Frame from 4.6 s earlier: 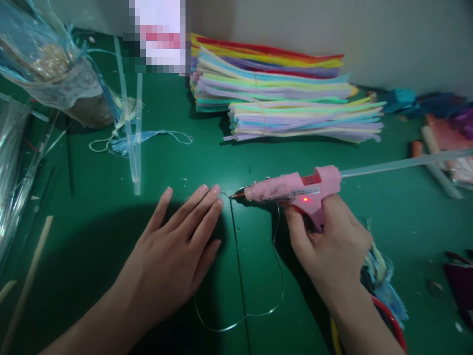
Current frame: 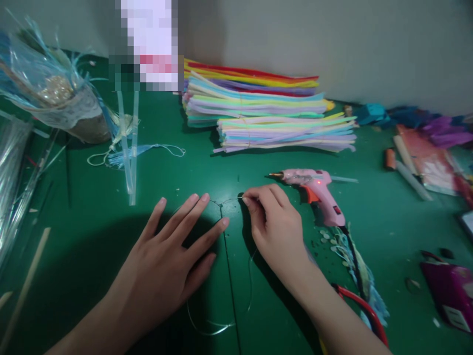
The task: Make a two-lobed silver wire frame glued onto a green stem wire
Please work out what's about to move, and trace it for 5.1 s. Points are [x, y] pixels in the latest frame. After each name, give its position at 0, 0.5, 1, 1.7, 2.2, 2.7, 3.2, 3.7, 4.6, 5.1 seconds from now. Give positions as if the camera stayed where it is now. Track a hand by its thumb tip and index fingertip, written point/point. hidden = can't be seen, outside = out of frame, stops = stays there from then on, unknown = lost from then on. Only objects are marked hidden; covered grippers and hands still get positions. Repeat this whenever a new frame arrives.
left hand: [213, 252]/[228, 222] [215, 253]/[229, 222] [215, 254]/[229, 222] [217, 253]/[231, 221] [216, 255]/[230, 222] [216, 256]/[230, 222] [215, 257]/[228, 223] [214, 254]/[231, 219] [215, 279]/[238, 254] [212, 281]/[238, 255]
right hand: [251, 198]/[243, 199] [251, 199]/[243, 200] [251, 200]/[241, 200] [249, 203]/[242, 200] [243, 205]/[236, 197] [241, 203]/[232, 200] [244, 206]/[231, 200] [247, 205]/[239, 195] [261, 277]/[252, 274] [271, 273]/[257, 260]

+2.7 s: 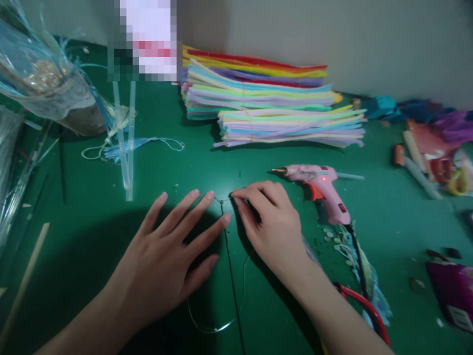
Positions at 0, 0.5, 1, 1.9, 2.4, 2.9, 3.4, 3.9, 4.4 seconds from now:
silver wire frame on green stem wire: [225, 231] [225, 230] [225, 231] [225, 237] [225, 236] [226, 236] [227, 237] [226, 233] [224, 221]
left hand: [216, 253]/[230, 219] [214, 254]/[229, 220] [213, 251]/[231, 216] [214, 276]/[238, 252] [211, 278]/[238, 253] [197, 270]/[240, 254] [202, 308]/[242, 255] [176, 227]/[194, 210] [173, 224]/[193, 213]
right hand: [242, 199]/[233, 196] [244, 202]/[232, 197] [248, 201]/[240, 191] [262, 275]/[252, 272] [272, 271]/[257, 258] [277, 268]/[261, 257] [267, 276]/[257, 264] [229, 244]/[239, 250] [236, 233]/[232, 236]

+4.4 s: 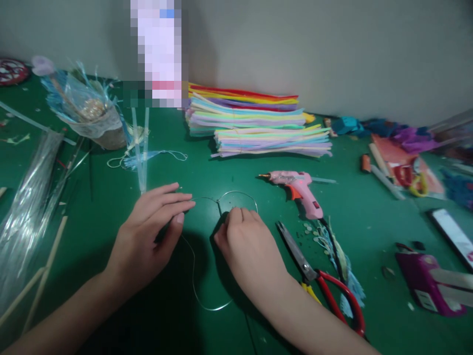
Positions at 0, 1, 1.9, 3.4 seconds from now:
silver wire frame on green stem wire: [221, 217] [277, 234] hidden hidden
left hand: [181, 215]/[196, 206] [161, 130]/[201, 145] unknown
right hand: [231, 226]/[227, 229] [285, 298]/[299, 323] unknown

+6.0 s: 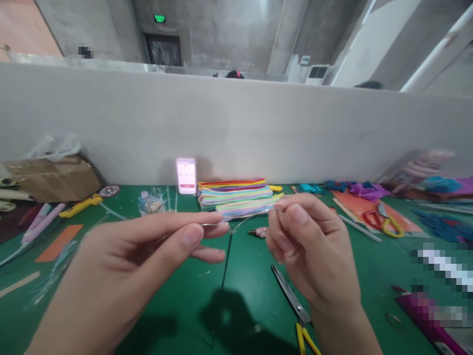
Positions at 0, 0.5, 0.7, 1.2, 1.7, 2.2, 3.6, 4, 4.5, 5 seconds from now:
silver wire frame on green stem wire: [231, 235] [229, 230] [227, 229] [214, 221] [209, 218] [205, 224] [207, 222] [206, 220] [207, 221] [210, 226]
left hand: [206, 220]/[213, 222] [209, 214]/[212, 220] [209, 213]/[212, 220] [192, 204]/[198, 212] [188, 213]/[189, 220] [210, 226]/[205, 232] [210, 225]/[206, 233] [209, 225]/[208, 234] [211, 225]/[208, 235] [213, 229]/[218, 238]
right hand: [287, 205]/[278, 208] [286, 200]/[278, 209] [286, 198]/[278, 211] [278, 191]/[274, 212] [267, 193]/[273, 225] [265, 195]/[262, 219] [265, 194]/[267, 225] [263, 195]/[268, 222] [261, 195]/[264, 222] [228, 226]/[224, 212]

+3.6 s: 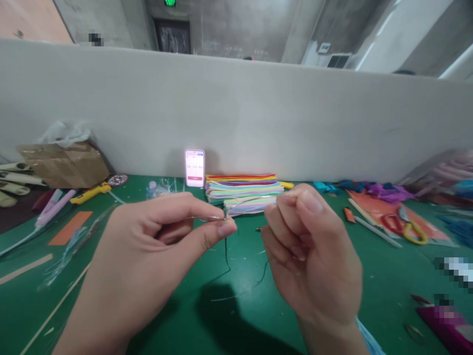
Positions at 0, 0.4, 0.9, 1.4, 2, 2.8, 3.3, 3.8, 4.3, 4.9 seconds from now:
silver wire frame on green stem wire: [225, 217] [225, 216] [226, 216] [230, 222] [230, 227] [229, 228] [229, 229] [222, 229] [229, 230] [227, 228]
left hand: [227, 221]/[223, 229] [227, 221]/[226, 231] [229, 221]/[226, 232] [232, 225]/[240, 237] [232, 231]/[238, 245] [231, 232]/[235, 246] [227, 231]/[225, 249] unknown
right hand: [301, 187]/[305, 225] [302, 189]/[306, 222] [299, 189]/[301, 222] [256, 225]/[252, 207] [245, 216]/[237, 223] [243, 213]/[241, 224] [229, 231]/[230, 216] [231, 227]/[229, 236] [242, 228]/[233, 209] [234, 230]/[231, 238]

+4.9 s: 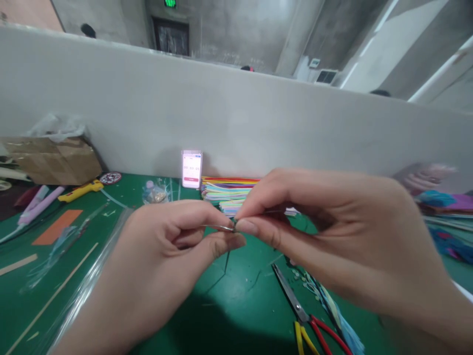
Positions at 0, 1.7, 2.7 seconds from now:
silver wire frame on green stem wire: [234, 227] [233, 243] [232, 241]
left hand: [236, 232]/[233, 247] [230, 245]/[229, 270] [230, 242]/[226, 271]

